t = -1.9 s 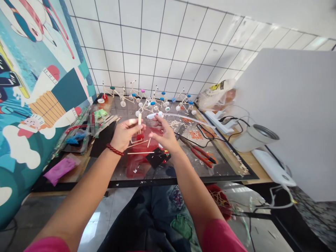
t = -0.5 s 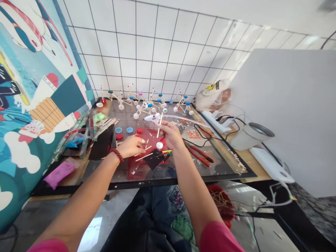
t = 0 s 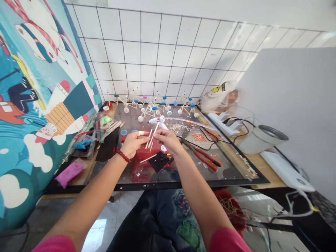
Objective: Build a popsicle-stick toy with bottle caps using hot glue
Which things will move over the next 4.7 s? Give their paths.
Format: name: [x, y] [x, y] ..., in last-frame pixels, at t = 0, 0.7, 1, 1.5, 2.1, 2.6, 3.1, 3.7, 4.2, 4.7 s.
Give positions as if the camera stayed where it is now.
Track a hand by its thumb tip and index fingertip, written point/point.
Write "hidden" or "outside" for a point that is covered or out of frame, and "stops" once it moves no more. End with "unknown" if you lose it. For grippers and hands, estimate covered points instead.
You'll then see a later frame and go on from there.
thin wooden sticks: [152, 137] [152, 138] [152, 138] [153, 141] [148, 135] [144, 132] [148, 133] [151, 142] [151, 147] [148, 143]
red-handled pliers: [204, 157] [204, 157] [204, 157] [204, 157] [197, 151] [196, 150] [188, 144] [172, 131] [161, 123] [151, 155]
left hand: [153, 139]/[150, 134] [155, 142]/[152, 135] [158, 142]/[156, 142] [158, 143]/[158, 144] [152, 136]/[155, 136] [147, 135]/[152, 135] [149, 136]/[155, 137] [154, 141]/[159, 144] [157, 144]/[161, 147] unknown
right hand: [152, 134]/[154, 136] [151, 133]/[152, 136] [151, 134]/[153, 137] [152, 133]/[154, 137] [192, 153]/[199, 154] [201, 158]/[203, 159] unknown

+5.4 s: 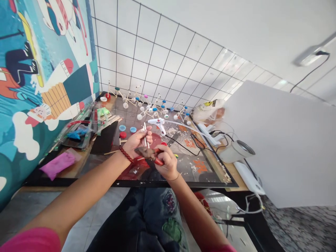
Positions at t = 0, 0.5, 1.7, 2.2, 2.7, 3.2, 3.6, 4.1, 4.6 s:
thin wooden sticks: [146, 136] [150, 141] [166, 120] [208, 117] [231, 136] [228, 145] [200, 156] [204, 161] [212, 170]
red-handled pliers: [152, 155] [158, 142] [205, 161] [201, 162] [270, 184] stops
left hand: [149, 131]/[150, 128] [153, 134]/[155, 131] [140, 115]/[158, 119] [158, 113]/[177, 114] [178, 120]/[191, 132] [177, 116]/[184, 119] [158, 117]/[183, 123] [155, 116]/[166, 114] [152, 117]/[164, 117]
right hand: [152, 155]/[157, 162] [150, 149]/[158, 153] [190, 168]/[190, 168] [187, 172]/[189, 167] [189, 138]/[184, 137] [197, 136]/[193, 143] [183, 147]/[183, 153] [182, 144]/[182, 133] [173, 140]/[174, 124]

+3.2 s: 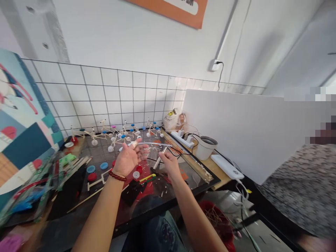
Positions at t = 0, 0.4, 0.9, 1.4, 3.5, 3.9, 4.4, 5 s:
thin wooden sticks: [160, 159] [159, 172] [153, 178] [144, 186] stops
left hand: [128, 144]/[141, 141] [111, 151]/[142, 145] [112, 149]/[125, 143] [111, 150]/[124, 146] [124, 150]/[150, 153] [157, 164]/[152, 143] [153, 164]/[155, 148] [152, 162]/[150, 146]
right hand: [159, 152]/[160, 159] [156, 165]/[158, 171] [151, 163]/[148, 153] [142, 163]/[138, 148] [134, 190]/[131, 176] [166, 177]/[164, 164] [159, 181]/[156, 167] [154, 183]/[155, 169]

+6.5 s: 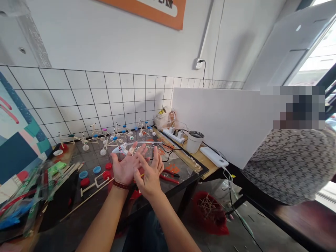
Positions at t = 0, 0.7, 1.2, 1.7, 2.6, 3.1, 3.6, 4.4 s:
white hot glue gun: [121, 149] [121, 149] [121, 149] [120, 150] [141, 144] [141, 144] [139, 147] [131, 149]
red bottle cap: [109, 167] [109, 167] [109, 167] [109, 167] [109, 167] [109, 167] [109, 167] [111, 152]
left hand: [113, 152]/[136, 142] [104, 151]/[127, 140] [65, 163]/[80, 146] [62, 164]/[76, 148] [110, 167]/[108, 154] [108, 168]/[109, 156] [109, 168]/[109, 155] [111, 154]/[104, 144]
right hand: [139, 171]/[138, 155] [136, 163]/[137, 149] [144, 167]/[141, 163] [121, 157]/[127, 150] [143, 149]/[143, 147] [141, 150]/[141, 146] [140, 152]/[140, 148] [134, 156]/[135, 152]

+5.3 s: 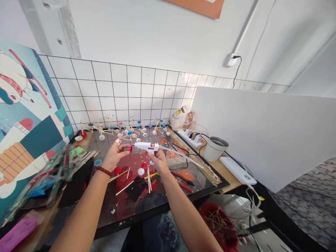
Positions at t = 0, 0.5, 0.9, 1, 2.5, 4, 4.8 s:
red bottle cap: [129, 148] [127, 146] [127, 159] [127, 161] stops
right hand: [149, 153]/[149, 149] [147, 154]/[147, 149] [149, 152]/[150, 148] [149, 153]/[149, 149] [150, 154]/[150, 149] [142, 171]/[141, 167] [139, 177]/[138, 173]

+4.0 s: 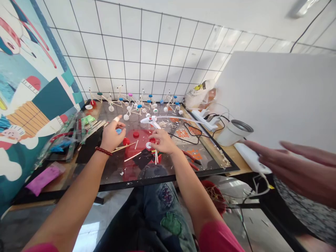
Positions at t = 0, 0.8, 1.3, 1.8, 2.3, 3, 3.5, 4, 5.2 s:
left hand: [124, 130]/[123, 118] [128, 143]/[130, 128] [134, 143]/[131, 125] [134, 142]/[130, 123] [133, 141]/[129, 122] [130, 135]/[129, 124] [127, 135]/[129, 128] [125, 134]/[128, 128] [118, 124]/[113, 114]
right hand: [149, 144]/[148, 140] [146, 149]/[145, 145] [151, 140]/[151, 140] [150, 143]/[151, 141] [149, 138]/[150, 139] [152, 147]/[147, 142] [149, 143]/[147, 140] [151, 142]/[150, 137] [158, 136]/[156, 137]

